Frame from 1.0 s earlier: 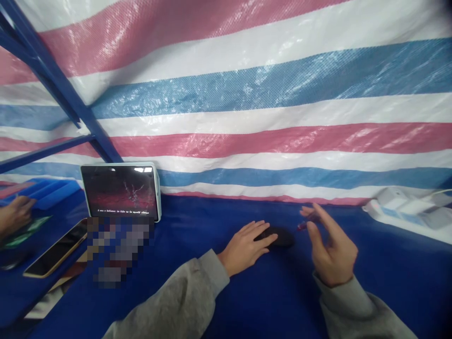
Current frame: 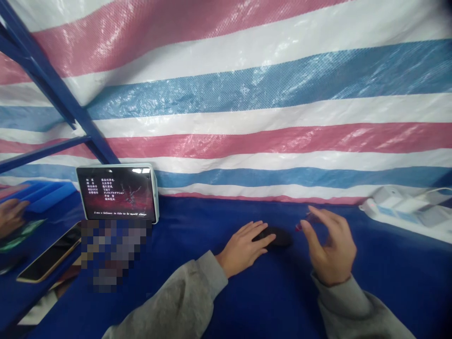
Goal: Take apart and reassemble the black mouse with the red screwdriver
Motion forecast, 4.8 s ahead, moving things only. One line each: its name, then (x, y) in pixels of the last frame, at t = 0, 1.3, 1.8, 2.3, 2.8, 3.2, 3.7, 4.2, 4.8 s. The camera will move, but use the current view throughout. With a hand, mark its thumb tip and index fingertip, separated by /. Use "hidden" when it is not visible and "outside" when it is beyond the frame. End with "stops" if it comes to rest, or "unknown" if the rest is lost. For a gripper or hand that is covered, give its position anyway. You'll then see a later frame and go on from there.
red screwdriver with clear handle: (302, 224) (304, 223) (306, 223) (312, 223) (277, 250) (270, 268) stops
black mouse body: (273, 237) (276, 236) (276, 236) (276, 235) (267, 230) (262, 228) (267, 235) (267, 239) (267, 239)
left hand: (268, 250)/(276, 237) (265, 248)/(278, 236) (265, 248)/(278, 236) (264, 247)/(277, 235) (263, 240)/(269, 224) (256, 227)/(259, 218) (258, 228)/(265, 225) (261, 236)/(263, 228) (259, 236)/(263, 233)
right hand: (307, 223)/(312, 206) (306, 222)/(312, 203) (306, 220)/(316, 202) (312, 221)/(330, 205) (282, 247)/(288, 239) (278, 268)/(279, 265) (276, 245)/(271, 226) (272, 249)/(269, 228) (272, 249)/(268, 227)

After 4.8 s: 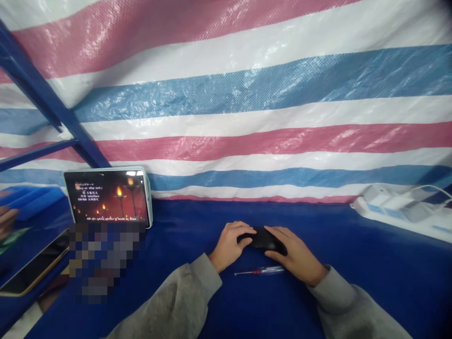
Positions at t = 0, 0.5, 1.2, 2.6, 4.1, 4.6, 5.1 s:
black mouse top shell: (262, 238) (262, 238) (262, 238) (262, 239) (259, 224) stops
left hand: (254, 237)/(258, 234) (253, 238)/(258, 232) (254, 241)/(257, 233) (260, 253)/(260, 228) (245, 230)/(245, 212) (254, 243)/(256, 235) (255, 239)/(256, 232)
right hand: (267, 250)/(263, 228) (267, 249)/(263, 228) (267, 250)/(263, 228) (266, 249)/(263, 228) (277, 231)/(270, 219) (278, 230)/(273, 219) (280, 231)/(275, 220)

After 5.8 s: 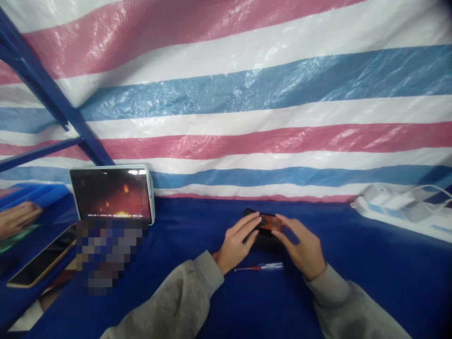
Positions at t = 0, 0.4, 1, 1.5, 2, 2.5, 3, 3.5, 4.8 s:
green and brown circuit board: (267, 223) (267, 222) (268, 225) (268, 225) (270, 226) (267, 229) (268, 230) (267, 233) (266, 228)
left hand: (257, 233)/(263, 220) (256, 233)/(262, 218) (258, 236)/(265, 219) (257, 236)/(264, 219) (260, 237)/(261, 218) (261, 234)/(264, 222) (263, 239)/(261, 217) stops
right hand: (277, 231)/(276, 216) (279, 230)/(277, 213) (277, 233)/(276, 219) (277, 234)/(275, 219) (281, 230)/(282, 244) (279, 234)/(282, 248) (279, 234)/(283, 248) (277, 234)/(281, 249) (280, 232)/(275, 234)

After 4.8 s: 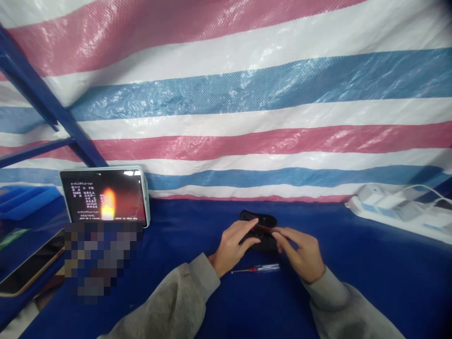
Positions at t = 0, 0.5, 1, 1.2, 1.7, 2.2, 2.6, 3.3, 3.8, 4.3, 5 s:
black mouse body: (262, 244) (262, 244) (260, 245) (260, 244) (259, 244) (260, 246) (258, 240) (259, 233) (260, 238) stops
black mouse top shell: (258, 218) (258, 218) (256, 221) (259, 223) (260, 222) (260, 224) (266, 218) (258, 229) (258, 236) stops
green and brown circuit board: (263, 230) (262, 232) (259, 241) (259, 241) (258, 242) (258, 242) (257, 240) hidden hidden hidden hidden
left hand: (260, 242)/(258, 220) (255, 237)/(257, 227) (254, 240)/(257, 234) (253, 240)/(256, 233) (250, 240)/(256, 231) (250, 242)/(255, 236) (252, 235)/(250, 218) (259, 242)/(251, 216) (258, 254)/(252, 213) (256, 253)/(253, 215) (257, 248)/(252, 217)
right hand: (276, 234)/(271, 235) (279, 228)/(274, 236) (276, 228)/(272, 222) (270, 232)/(267, 225) (272, 232)/(268, 227) (272, 230)/(269, 226) (284, 222)/(281, 219) (268, 241)/(266, 218) (266, 244)/(258, 226) (266, 246)/(257, 228) (265, 245)/(259, 225)

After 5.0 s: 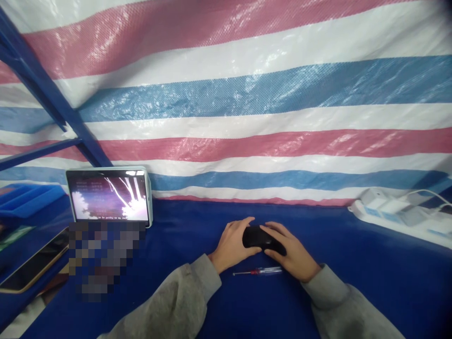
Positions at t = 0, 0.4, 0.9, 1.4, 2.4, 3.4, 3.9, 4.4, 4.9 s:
red screwdriver with clear handle: (261, 271) (261, 271) (261, 272) (263, 251) (269, 223) (270, 225) (268, 226) (279, 225) (281, 209)
left hand: (260, 251)/(254, 219) (258, 238)/(257, 222) (254, 231)/(257, 224) (237, 217)/(246, 222) (245, 223)/(248, 221) (246, 223)/(249, 221) (246, 224)/(249, 221) (256, 235)/(254, 220) (258, 239)/(262, 226)
right hand: (268, 248)/(261, 227) (270, 237)/(267, 228) (274, 263)/(279, 258) (274, 249)/(276, 249) (287, 228)/(286, 221) (289, 231)/(288, 223) (286, 232)/(285, 223) (298, 228)/(300, 218) (285, 202)/(286, 193)

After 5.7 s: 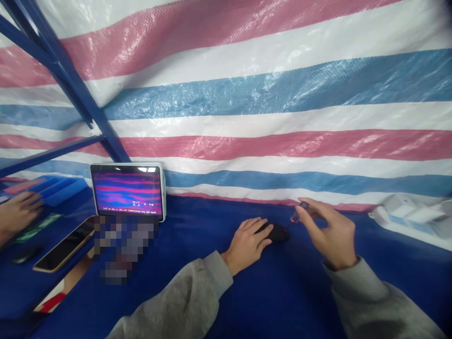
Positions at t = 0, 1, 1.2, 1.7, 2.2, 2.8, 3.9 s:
red screwdriver with clear handle: (297, 215) (297, 216) (297, 216) (297, 216) (297, 218) (296, 220) (287, 222)
left hand: (272, 240)/(274, 227) (273, 241)/(275, 228) (273, 241)/(275, 228) (273, 242)/(275, 228) (273, 242)/(276, 229) (275, 244)/(278, 231) (267, 232)/(267, 230)
right hand: (299, 209)/(300, 198) (298, 210)/(299, 201) (299, 210)/(300, 200) (299, 210)/(299, 201) (298, 212)/(299, 201) (298, 215)/(297, 204) (301, 217)/(306, 208)

